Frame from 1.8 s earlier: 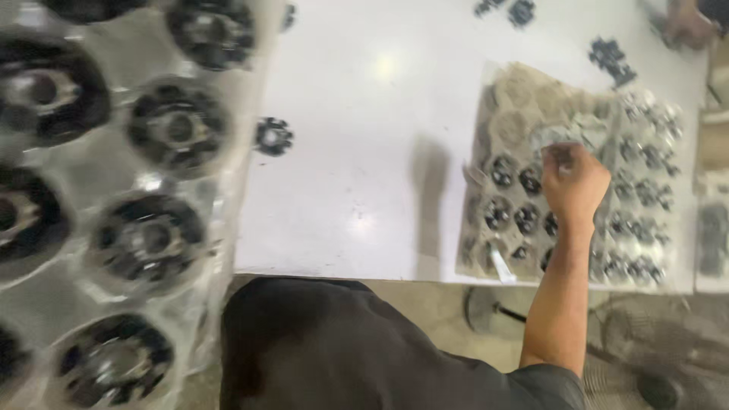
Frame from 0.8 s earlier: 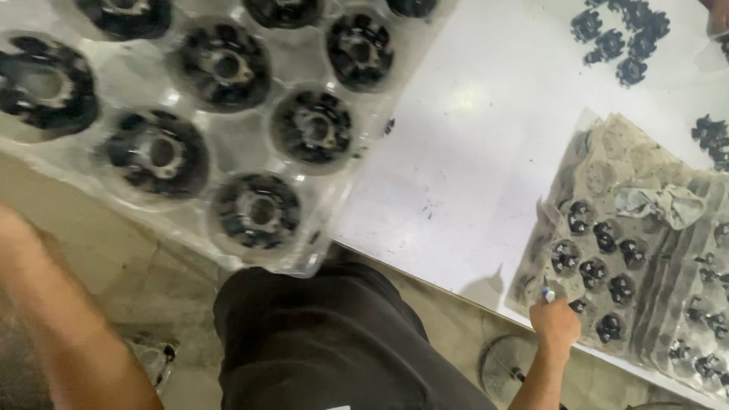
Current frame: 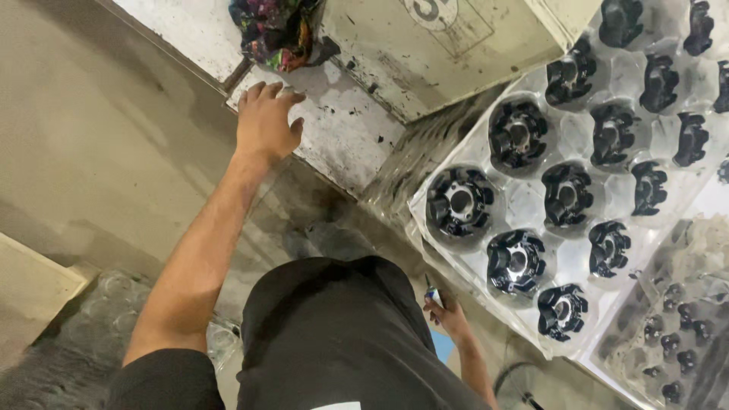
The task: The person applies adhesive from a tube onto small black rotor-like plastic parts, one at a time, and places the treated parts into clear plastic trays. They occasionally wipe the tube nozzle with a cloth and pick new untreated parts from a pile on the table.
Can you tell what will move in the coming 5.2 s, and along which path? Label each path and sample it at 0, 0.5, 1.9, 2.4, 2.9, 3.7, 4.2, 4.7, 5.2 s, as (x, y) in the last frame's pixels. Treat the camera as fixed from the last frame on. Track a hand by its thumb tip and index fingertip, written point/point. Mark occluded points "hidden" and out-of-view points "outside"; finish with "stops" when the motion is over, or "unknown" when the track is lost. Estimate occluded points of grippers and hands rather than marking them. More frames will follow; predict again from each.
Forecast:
white and blue adhesive tube: (433, 300) (417, 306) (276, 60) (265, 54) (258, 71) (255, 56) (253, 46) (255, 66) (249, 59)
multicolored patterned cloth: (277, 27) (277, 27) (288, 30) (287, 27) (249, 4) (249, 9) outside outside (250, 3)
left hand: (303, 116)/(306, 90) (230, 9)/outside outside outside outside outside outside outside outside
right hand: (419, 291)/(420, 291) (402, 293)/(404, 302) (249, 29)/(274, 18) (232, 15)/(259, 13) (262, 46)/(275, 41) (273, 51)/(277, 56) (271, 59)/(276, 49) (269, 63)/(270, 59) (253, 63)/(265, 57)

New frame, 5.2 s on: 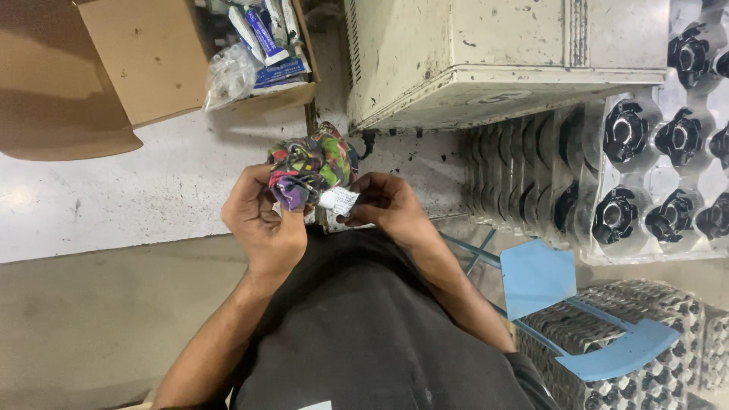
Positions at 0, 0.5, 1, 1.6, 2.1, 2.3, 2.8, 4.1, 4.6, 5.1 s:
white and blue adhesive tube: (335, 199) (330, 203) (331, 212) (332, 220) (326, 220) (326, 216) (331, 211) (312, 228) (308, 215) (317, 220)
multicolored patterned cloth: (312, 166) (309, 171) (307, 169) (305, 182) (300, 180) (300, 177) (309, 172) (276, 159) (259, 154) (288, 162)
left hand: (297, 183)/(289, 175) (288, 188)/(278, 181) (287, 177)/(283, 173) (288, 184)/(285, 182) (282, 180)/(283, 177) (285, 178)/(285, 174) (294, 172)/(293, 164) (239, 159)/(257, 144) (241, 162)/(239, 141) (260, 170)/(262, 146)
right hand: (352, 207)/(351, 192) (344, 204)/(337, 189) (352, 240)/(345, 228) (347, 220)/(344, 232) (331, 244)/(329, 240) (338, 237)/(331, 238) (339, 219)/(335, 233) (347, 183)/(358, 197) (363, 228)/(361, 178) (358, 265)/(359, 253)

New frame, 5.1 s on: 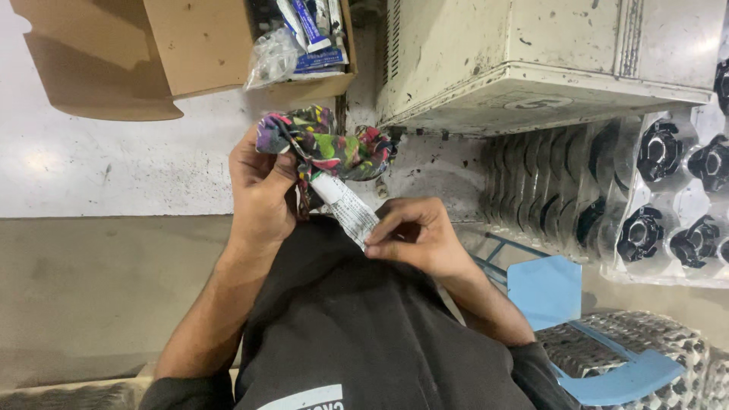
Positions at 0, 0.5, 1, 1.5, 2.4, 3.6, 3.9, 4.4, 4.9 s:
white and blue adhesive tube: (343, 206) (351, 228) (343, 219) (341, 219) (344, 203) (339, 208) (349, 205) (349, 217) (356, 219)
multicolored patterned cloth: (323, 146) (319, 149) (310, 146) (304, 159) (289, 150) (298, 170) (289, 166) (308, 178) (316, 181)
left hand: (296, 150)/(300, 127) (302, 146)/(323, 133) (287, 167)/(287, 144) (284, 169)/(284, 151) (286, 166)/(283, 154) (286, 186)/(276, 177) (287, 195)/(281, 183) (295, 199)/(291, 185) (304, 196)/(297, 185)
right hand: (376, 256)/(379, 244) (383, 281)/(377, 274) (371, 258)/(383, 255) (382, 245)/(385, 249) (370, 251)/(381, 227) (379, 219)/(397, 189) (367, 206)/(368, 177) (366, 222)/(354, 230) (379, 228)/(364, 225)

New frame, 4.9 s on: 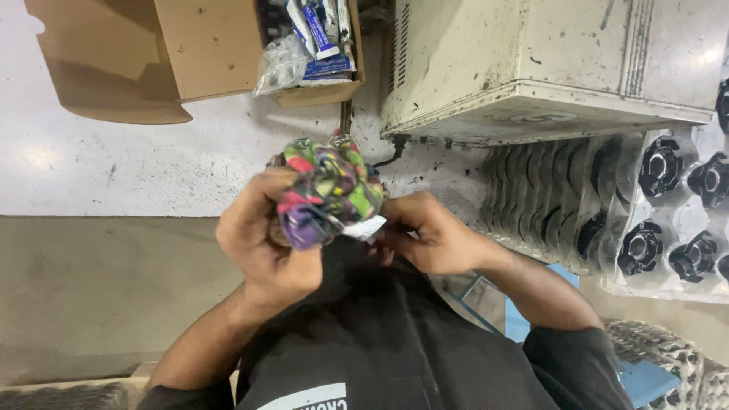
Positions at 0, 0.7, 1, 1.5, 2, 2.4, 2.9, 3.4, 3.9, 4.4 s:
white and blue adhesive tube: (362, 227) (368, 220) (361, 214) (355, 228) (349, 225) (341, 226) (355, 225) (372, 216) (369, 210) (379, 206)
multicolored patterned cloth: (326, 189) (328, 185) (327, 187) (328, 184) (314, 182) (314, 185) (305, 183) (308, 177) (308, 187) (314, 172)
left hand: (313, 204)/(306, 193) (314, 194)/(300, 188) (308, 195)/(298, 187) (301, 187)/(317, 186) (290, 194)/(297, 182) (290, 187)/(302, 187) (303, 212)/(295, 209) (311, 199)/(309, 203) (315, 188)/(309, 193) (316, 163)/(325, 155)
right hand: (383, 235)/(369, 232) (400, 232)/(380, 227) (387, 224)/(380, 208) (369, 263)/(378, 253) (378, 265)/(387, 240) (374, 256)/(382, 234) (373, 230)/(369, 208) (400, 222)/(403, 213) (384, 217)/(392, 207) (402, 214)/(398, 209)

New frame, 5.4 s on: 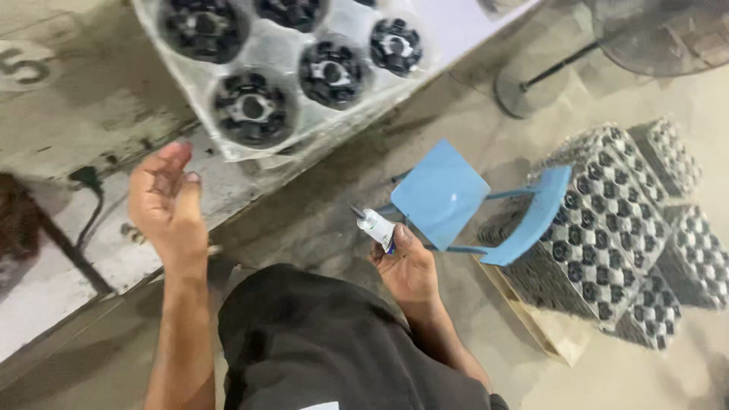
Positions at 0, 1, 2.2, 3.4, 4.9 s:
white and blue adhesive tube: (376, 227) (465, 56) outside outside outside
left hand: (190, 176)/(172, 157) (195, 134)/(179, 107) (463, 12)/outside outside outside
right hand: (403, 228)/(385, 228) (482, 69)/(469, 70) outside outside outside

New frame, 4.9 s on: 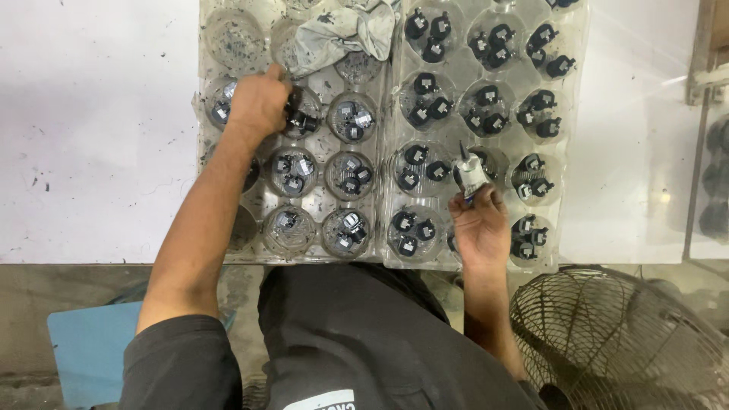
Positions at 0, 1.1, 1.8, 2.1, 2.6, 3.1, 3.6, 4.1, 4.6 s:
white and blue adhesive tube: (470, 173) (432, 244) (425, 247) (426, 242) (432, 247) (430, 249) (429, 247) (485, 215) (450, 242)
small black round plastic part: (286, 89) (339, 208) (347, 209) (346, 204) (354, 207) (366, 222) (359, 223) (268, 109) hidden
left hand: (277, 112)/(282, 100) (343, 217)/(331, 184) (356, 224)/(340, 184) (357, 221)/(339, 178) (362, 226)/(350, 184) (354, 240)/(375, 200) (342, 238)/(371, 202) (273, 120)/(263, 95) (293, 96)/(306, 86)
right hand: (485, 192)/(484, 190) (459, 264)/(478, 260) (451, 268)/(467, 277) (448, 272)/(462, 276) (454, 277)/(475, 283) (458, 283)/(473, 283) (452, 273)/(469, 272) (520, 231)/(536, 228) (473, 259)/(484, 249)

